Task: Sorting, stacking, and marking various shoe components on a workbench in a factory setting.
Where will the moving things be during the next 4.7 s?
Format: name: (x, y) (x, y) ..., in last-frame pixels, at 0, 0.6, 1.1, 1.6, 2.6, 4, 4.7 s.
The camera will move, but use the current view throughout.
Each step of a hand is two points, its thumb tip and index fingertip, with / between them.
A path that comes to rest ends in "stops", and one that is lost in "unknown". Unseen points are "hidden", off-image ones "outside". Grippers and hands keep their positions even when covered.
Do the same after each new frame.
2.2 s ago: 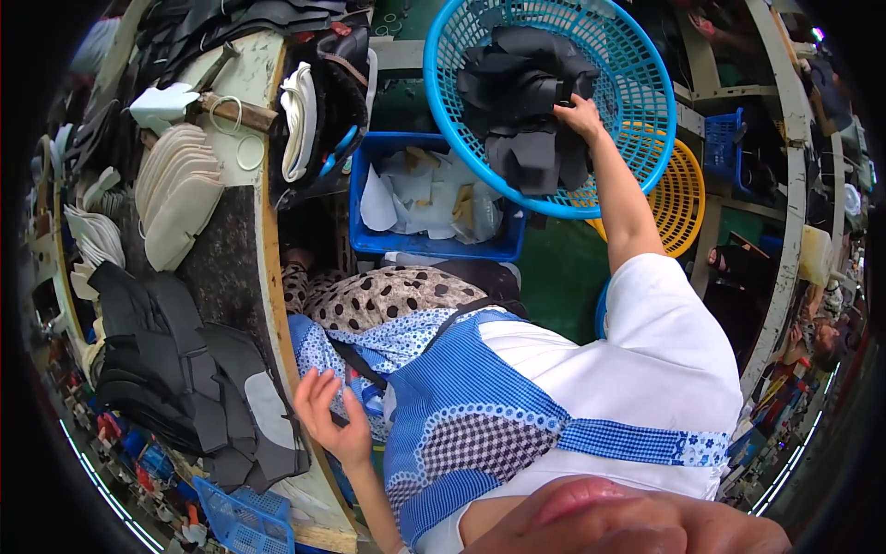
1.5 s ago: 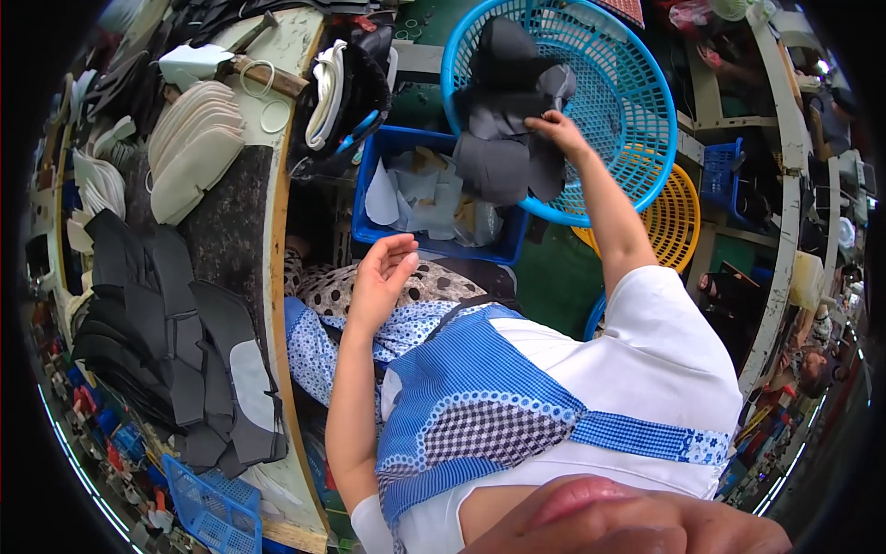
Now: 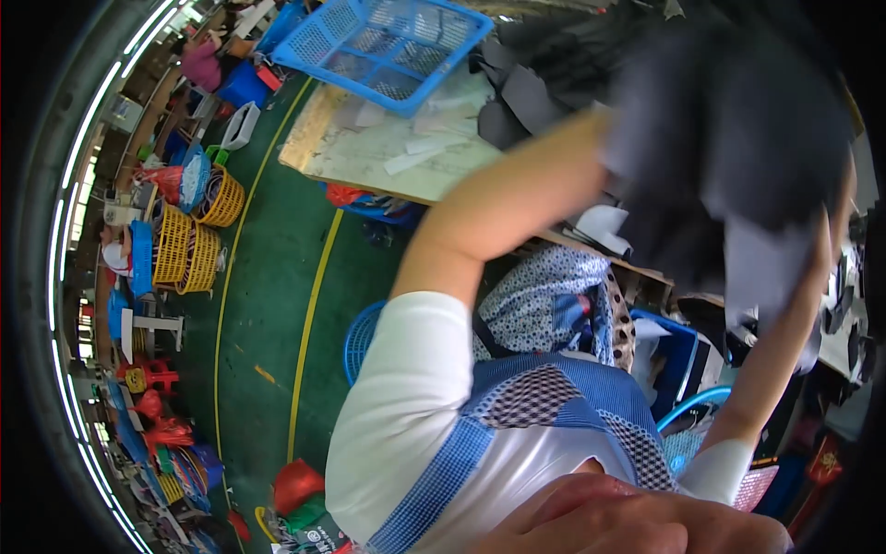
large bundle of black shoe pieces: (720, 159) (389, 50) (383, 40) stops
small bundle of black shoe pieces: hidden hidden (675, 436) (779, 403) hidden hidden hidden
dark gray shoe upper: (676, 173) (676, 173) (676, 173) (676, 173) (668, 168) (657, 225) (657, 225)
white adhesive heel insert: hidden hidden hidden hidden (770, 223) (692, 247) (662, 321)
left hand: (671, 86)/(663, 66) (377, 49)/(351, 40) (332, 1)/(337, 14) (547, 84)/(552, 82) (650, 200)/(676, 183) (667, 255)/(660, 252) (603, 331)/(601, 326)
right hand: (831, 174)/(835, 127) (790, 232)/(791, 226) (682, 441)/(673, 457) (770, 413)/(780, 406) (780, 256)/(781, 251) (678, 269)/(672, 268) (720, 341)/(709, 343)

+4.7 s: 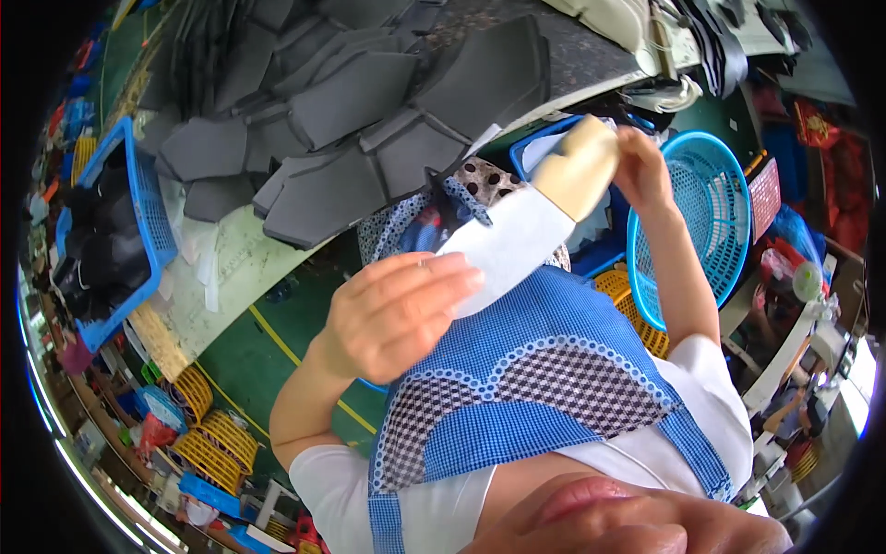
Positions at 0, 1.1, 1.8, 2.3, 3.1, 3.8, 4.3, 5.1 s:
dark gray shoe upper: (277, 132) (277, 132) (283, 54) (409, 126) stops
white adhesive heel insert: (505, 247) (413, 152) (443, 143) hidden hidden hidden hidden hidden
white adhesive heel insert: (598, 17) (598, 17) outside (467, 175) (574, 257) (590, 218) (629, 219) (618, 234)
tan backing paper: (579, 166) hidden hidden hidden hidden hidden hidden (630, 150)
left hand: (451, 306)/(439, 317) (364, 188)/(360, 140) (285, 118)/(292, 80) (416, 186)/(385, 124) (478, 242)/(496, 191) (508, 204)/(529, 148) (538, 224)/(562, 132) (510, 276)/(484, 302)
right hand: (618, 136)/(606, 146) (486, 130)/(536, 100) outside (489, 183)/(497, 166) (496, 247)/(507, 266) (545, 198)/(528, 192) (569, 222)/(575, 239) (669, 134)/(657, 140)

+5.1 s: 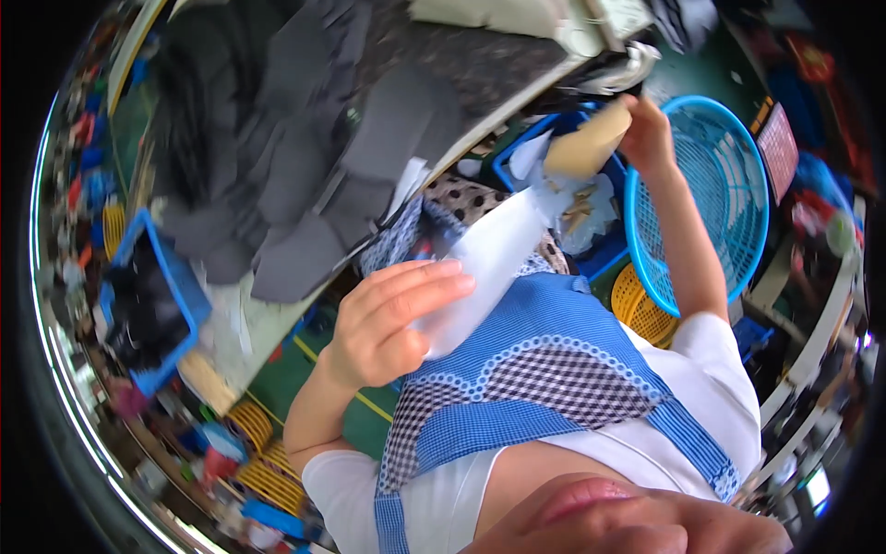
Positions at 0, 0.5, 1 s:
white adhesive heel insert: (482, 270) (336, 244) (346, 216)
left hand: (432, 312)/(408, 338) (324, 270)/(316, 284) (346, 242)/(324, 258)
right hand: (625, 111)/(615, 121) (411, 211)/(424, 186) (397, 177)/(419, 151)

